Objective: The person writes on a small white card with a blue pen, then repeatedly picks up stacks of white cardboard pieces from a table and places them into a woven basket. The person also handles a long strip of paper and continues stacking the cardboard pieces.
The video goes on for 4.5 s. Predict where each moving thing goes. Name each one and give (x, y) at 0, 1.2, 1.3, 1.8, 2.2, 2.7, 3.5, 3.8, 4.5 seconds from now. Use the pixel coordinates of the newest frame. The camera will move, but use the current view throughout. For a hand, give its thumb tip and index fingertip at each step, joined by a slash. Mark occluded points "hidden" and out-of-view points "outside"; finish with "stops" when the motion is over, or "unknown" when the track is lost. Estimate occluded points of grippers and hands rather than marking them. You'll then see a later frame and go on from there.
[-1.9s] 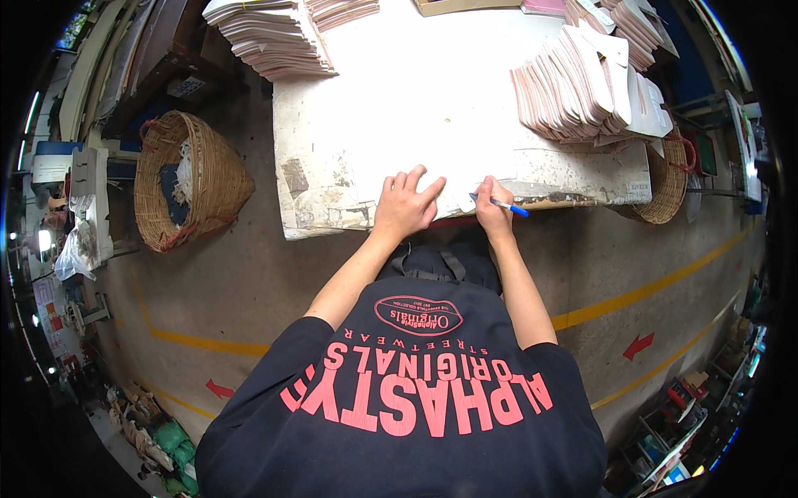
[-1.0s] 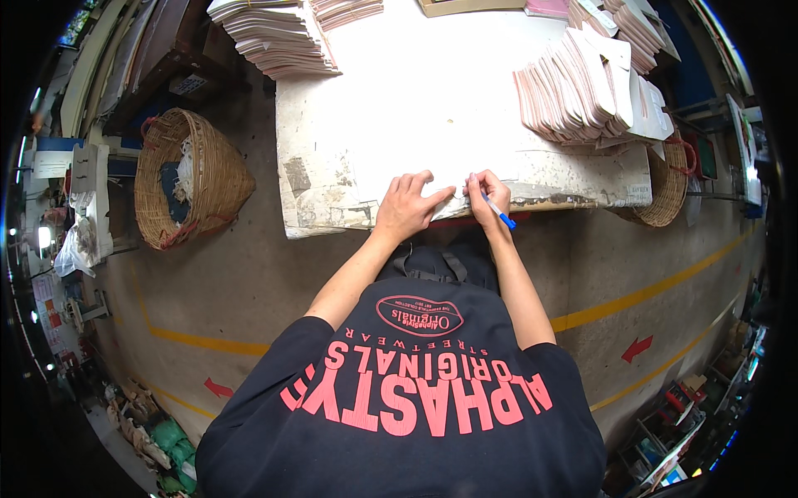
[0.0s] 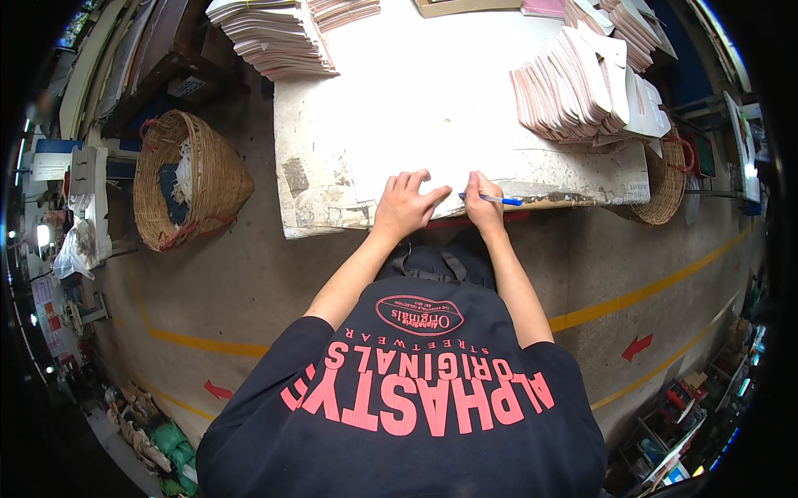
blue pen: (491, 199) (490, 202) (490, 201) (492, 199) (486, 200) (482, 200) (463, 209) (474, 205) (454, 218)
right hand: (470, 173)/(469, 190) (469, 176)/(468, 193) (469, 176)/(468, 193) (472, 173)/(471, 189) (469, 174)/(468, 186) (466, 174)/(466, 186) (449, 192)/(467, 170) (466, 184)/(482, 167) (440, 208)/(458, 183)

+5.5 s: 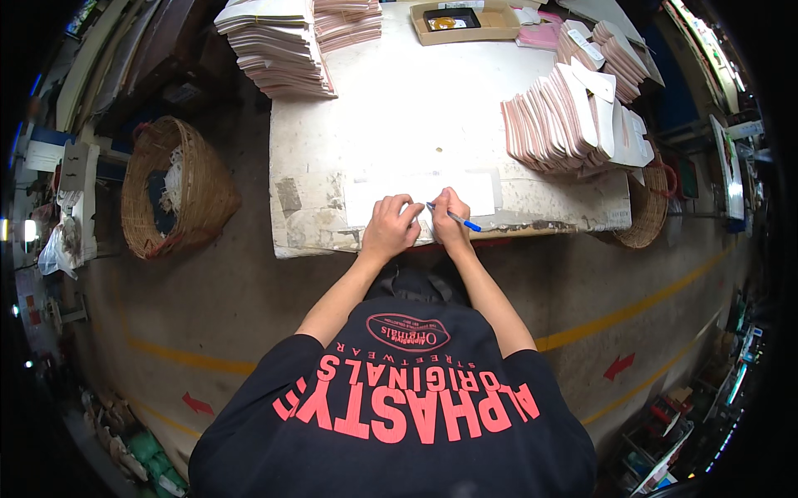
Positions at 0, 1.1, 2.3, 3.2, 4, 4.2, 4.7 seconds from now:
blue pen: (455, 217) (454, 216) (459, 215) (460, 223) (462, 222) (462, 221) (466, 229)

